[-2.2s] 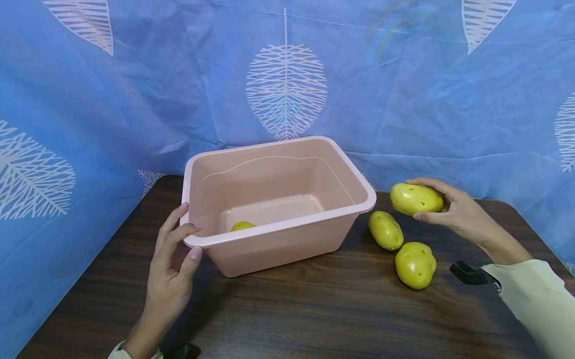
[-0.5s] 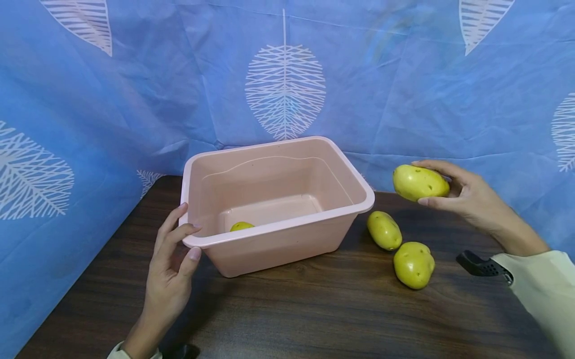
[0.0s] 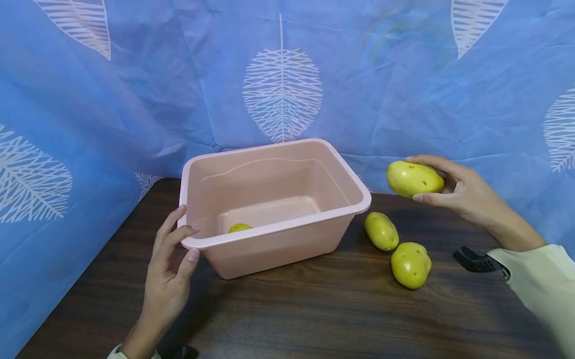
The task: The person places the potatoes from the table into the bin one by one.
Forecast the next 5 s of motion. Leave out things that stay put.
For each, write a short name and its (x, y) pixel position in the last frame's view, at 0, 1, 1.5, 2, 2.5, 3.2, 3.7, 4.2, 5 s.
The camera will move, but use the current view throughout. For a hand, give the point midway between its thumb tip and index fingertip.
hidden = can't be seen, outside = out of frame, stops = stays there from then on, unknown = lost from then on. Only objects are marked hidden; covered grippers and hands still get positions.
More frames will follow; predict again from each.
yellow oval potato: (414, 179) (386, 167) (373, 164) (358, 162) (348, 161) (326, 157) (305, 155) (293, 150) (267, 141)
right hand: (417, 178) (389, 165) (375, 162) (358, 160) (350, 158) (328, 154) (308, 152) (296, 145) (270, 136)

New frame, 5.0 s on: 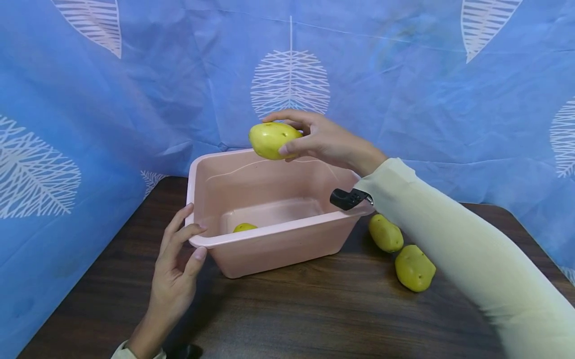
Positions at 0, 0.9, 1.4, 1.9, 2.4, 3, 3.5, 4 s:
yellow oval potato: (275, 141) (245, 152) (236, 160) (229, 167) (229, 171) (226, 181) (229, 188) (227, 189)
right hand: (278, 136) (250, 147) (240, 158) (233, 165) (233, 168) (230, 179) (235, 187) (233, 188)

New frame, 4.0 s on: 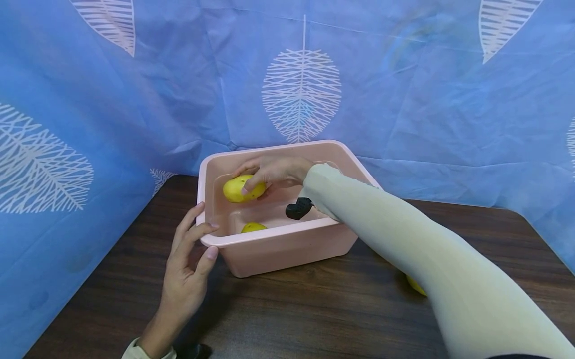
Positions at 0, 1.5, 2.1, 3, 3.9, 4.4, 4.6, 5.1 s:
yellow oval potato: (244, 188) (250, 223) stops
right hand: (243, 187) (253, 189) (247, 185) (266, 165) (301, 158) (346, 152) (366, 151) (410, 158)

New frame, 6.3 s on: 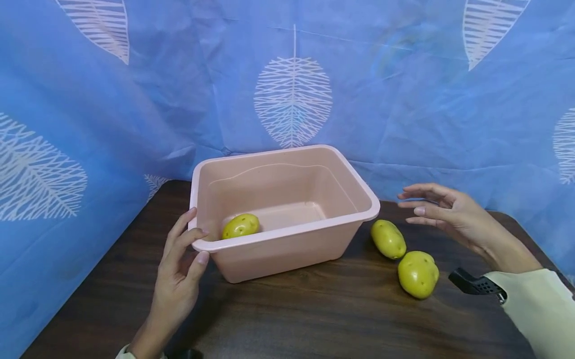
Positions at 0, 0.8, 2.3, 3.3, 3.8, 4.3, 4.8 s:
yellow oval potato: (388, 239) (388, 239) (386, 239) (387, 235) (391, 232) (396, 228) (400, 225)
right hand: (416, 198) (406, 211) (385, 230) (386, 232) (390, 229) (396, 226) (398, 225)

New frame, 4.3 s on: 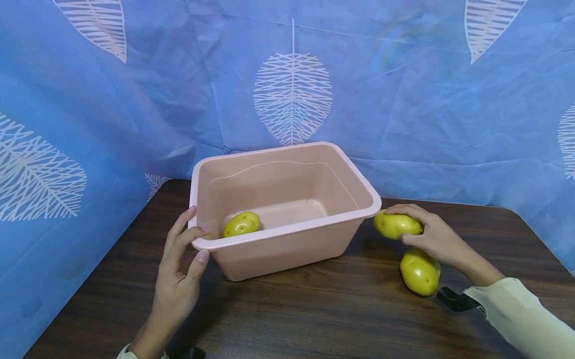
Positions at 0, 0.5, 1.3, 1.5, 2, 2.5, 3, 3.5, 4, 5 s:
yellow oval potato: (398, 224) (402, 221) (411, 212) (413, 209) (414, 204) (415, 197) (412, 193) (406, 191) (402, 186) (376, 172)
right hand: (398, 223) (400, 222) (411, 211) (414, 208) (417, 202) (417, 198) (416, 193) (411, 191) (406, 187) (380, 173)

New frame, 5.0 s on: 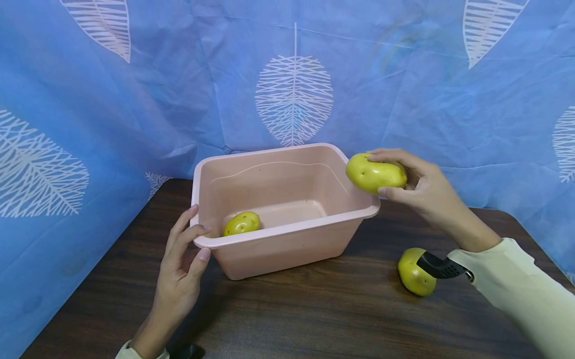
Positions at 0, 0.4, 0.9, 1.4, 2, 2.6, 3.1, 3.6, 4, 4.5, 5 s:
yellow oval potato: (376, 174) (363, 164) (351, 156) (331, 147) (316, 141) (303, 140) (296, 148) (295, 155) (292, 165) (295, 176) (297, 178)
right hand: (379, 174) (367, 164) (356, 151) (335, 139) (320, 134) (307, 133) (299, 140) (297, 147) (293, 159) (294, 168) (297, 170)

